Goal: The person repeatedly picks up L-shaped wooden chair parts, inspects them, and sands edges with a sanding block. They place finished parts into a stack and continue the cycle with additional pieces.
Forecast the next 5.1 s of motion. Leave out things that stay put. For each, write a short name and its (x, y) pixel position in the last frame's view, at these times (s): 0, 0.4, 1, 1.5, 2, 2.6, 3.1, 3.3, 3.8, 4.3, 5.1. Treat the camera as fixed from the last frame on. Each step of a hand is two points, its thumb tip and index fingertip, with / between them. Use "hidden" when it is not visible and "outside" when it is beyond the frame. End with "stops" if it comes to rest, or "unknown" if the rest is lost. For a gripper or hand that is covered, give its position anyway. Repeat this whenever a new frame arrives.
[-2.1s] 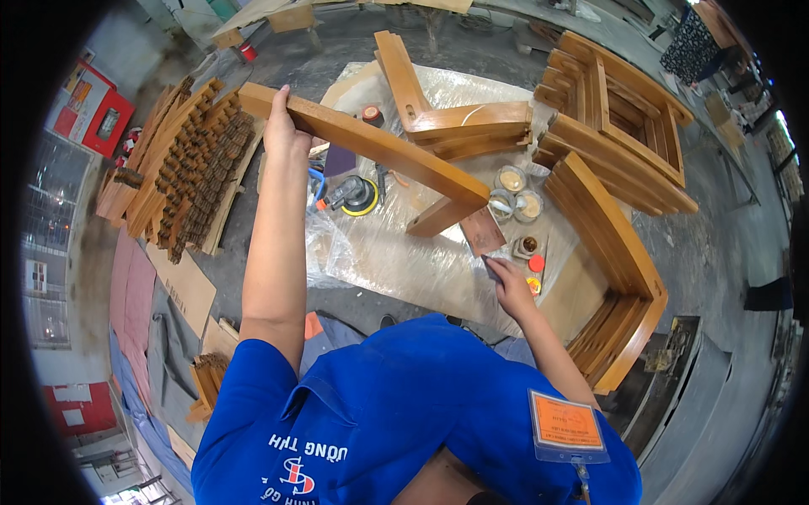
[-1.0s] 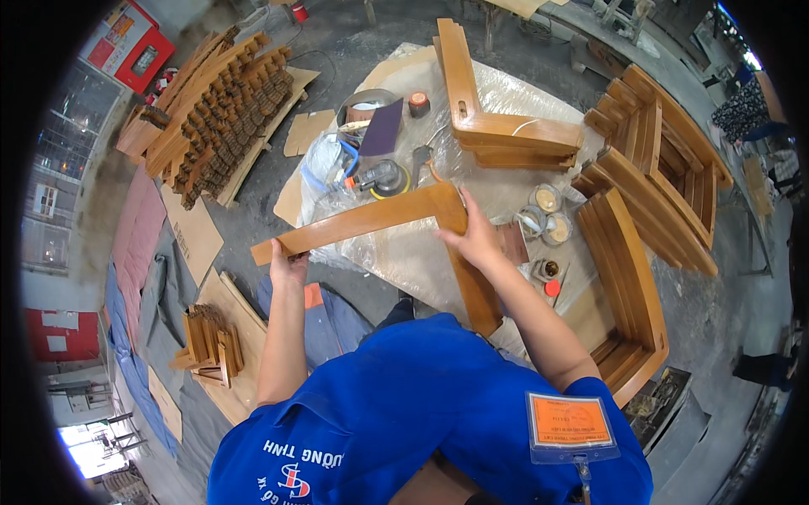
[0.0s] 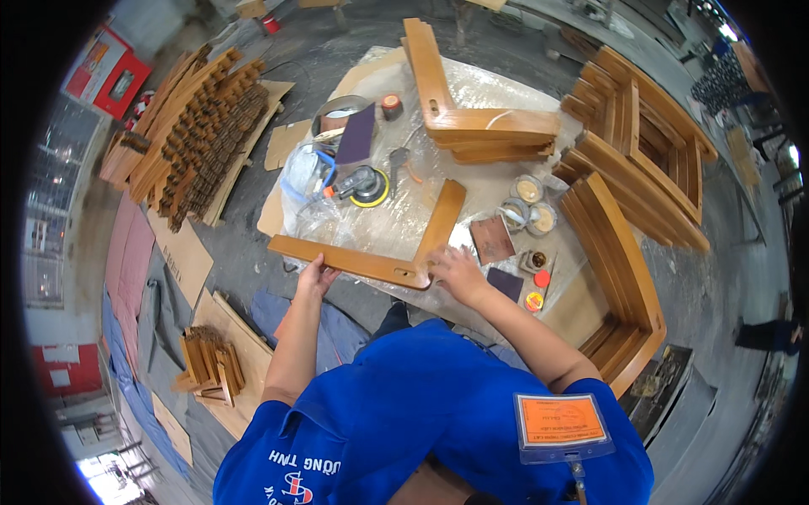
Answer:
L-shaped wooden chair part: (386, 270) (394, 269) (413, 281) (412, 282) (406, 278) stops
L-shaped wooden chair part: (437, 111) (437, 111) (437, 111) (437, 111) (437, 116) (387, 157) (341, 234) (353, 243) (350, 238) (333, 253) (312, 276)
reddish-brown sanding block: (492, 239) (487, 240) (572, 297) (578, 295) stops
thin white strip: (498, 117) (498, 117) (498, 117) (498, 117) (497, 120) (473, 141) (448, 176) (467, 193) hidden hidden hidden
left hand: (319, 251)/(325, 250) (325, 249)/(330, 247) (356, 258)/(356, 258) (358, 261)/(354, 273) (350, 267)/(346, 277) (342, 181)/(357, 180) (262, 172)/(298, 141) (269, 186)/(305, 150) (267, 190)/(300, 157) (255, 195)/(292, 155) (228, 218)/(265, 174)
right hand: (444, 274)/(440, 264) (499, 253)/(503, 245) (580, 299)/(589, 286) (515, 172)/(518, 170) (508, 122)/(504, 132) (493, 148)/(494, 142) (609, 140)/(571, 115) (484, 142)/(515, 90) (415, 150)/(436, 83) (521, 90)/(529, 82) (556, 139)/(526, 136)

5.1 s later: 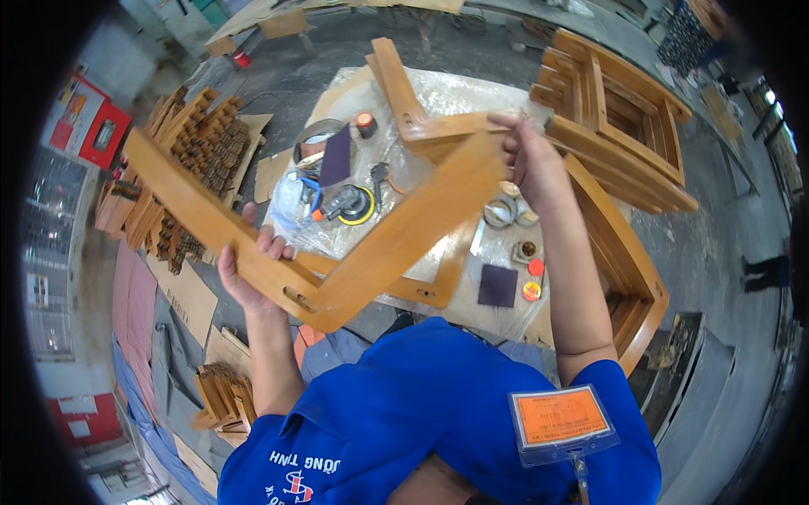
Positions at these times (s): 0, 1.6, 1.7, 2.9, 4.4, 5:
L-shaped wooden chair part: (307, 294) (386, 312) stops
small metal scraper blade: (478, 237) (494, 245) (490, 249) (443, 270) stops
left hand: (224, 250)/(252, 205) (352, 288)/(361, 272) (354, 289)/(363, 274) (363, 293)/(369, 293) stops
right hand: (518, 128)/(490, 130) (492, 250)/(495, 244) (487, 254)/(490, 247) (444, 266)/(444, 263) (438, 273)/(438, 271) (439, 277)/(438, 274)

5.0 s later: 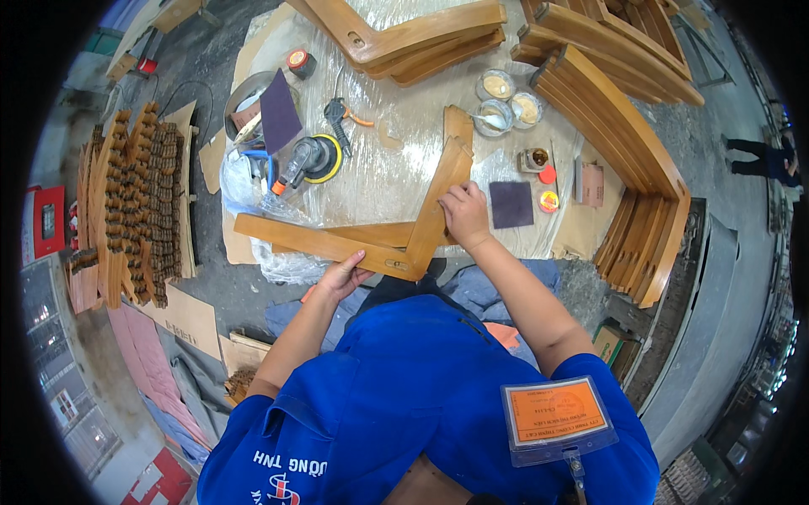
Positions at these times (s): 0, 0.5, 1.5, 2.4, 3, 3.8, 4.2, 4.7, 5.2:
L-shaped wooden chair part: (396, 261) (395, 262) (395, 260) (394, 261) (395, 261) (397, 247) (405, 249) (422, 241) (426, 226)
left hand: (362, 251)/(367, 247) (362, 250)/(368, 247) (362, 250)/(369, 247) (362, 250)/(369, 247) (362, 250)/(369, 248) (372, 243)/(376, 238) (379, 246)/(386, 242) (396, 235)/(402, 231) (371, 256)/(377, 259)
right hand: (443, 211)/(442, 207) (441, 211)/(441, 209) (446, 198)/(445, 195) (447, 198)/(444, 194) (445, 207)/(443, 205) (438, 209)/(440, 206) (486, 178)/(487, 174) (454, 191)/(456, 168) (427, 213)/(436, 200)

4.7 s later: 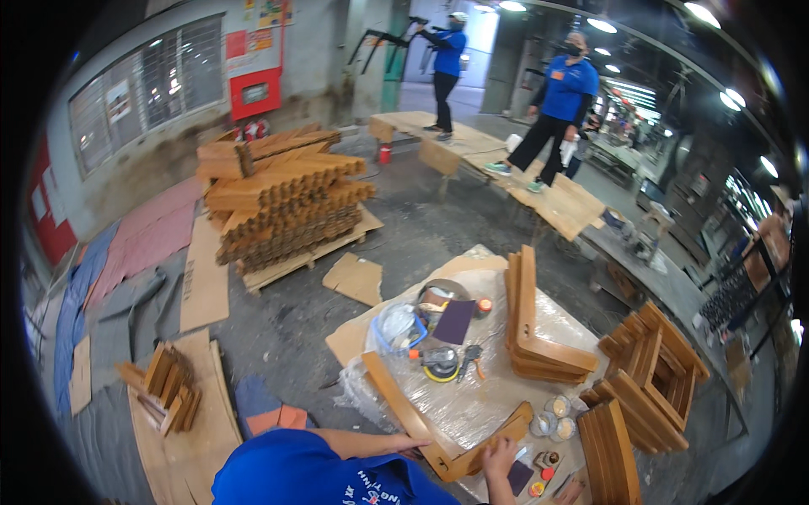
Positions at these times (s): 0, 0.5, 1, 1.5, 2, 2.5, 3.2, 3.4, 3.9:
L-shaped wooden chair part: (439, 460) (449, 455) (435, 426) (435, 439) (434, 451) (434, 451) hidden hidden hidden
left hand: (432, 442)/(430, 445) (398, 439)/(392, 445) (334, 442)/(323, 438) (297, 451)/(287, 451) (283, 436)/(275, 431) (280, 488)/(272, 486) (216, 380)/(214, 384) (219, 391)/(217, 398) (207, 352)/(209, 362)
right hand: (486, 449)/(499, 437) (460, 447)/(470, 446) (428, 423)/(440, 422) (393, 419)/(395, 413) (341, 445)/(330, 452) (313, 436)/(310, 444) (212, 353)/(213, 364) (212, 322)/(212, 333) (190, 269)/(191, 278)

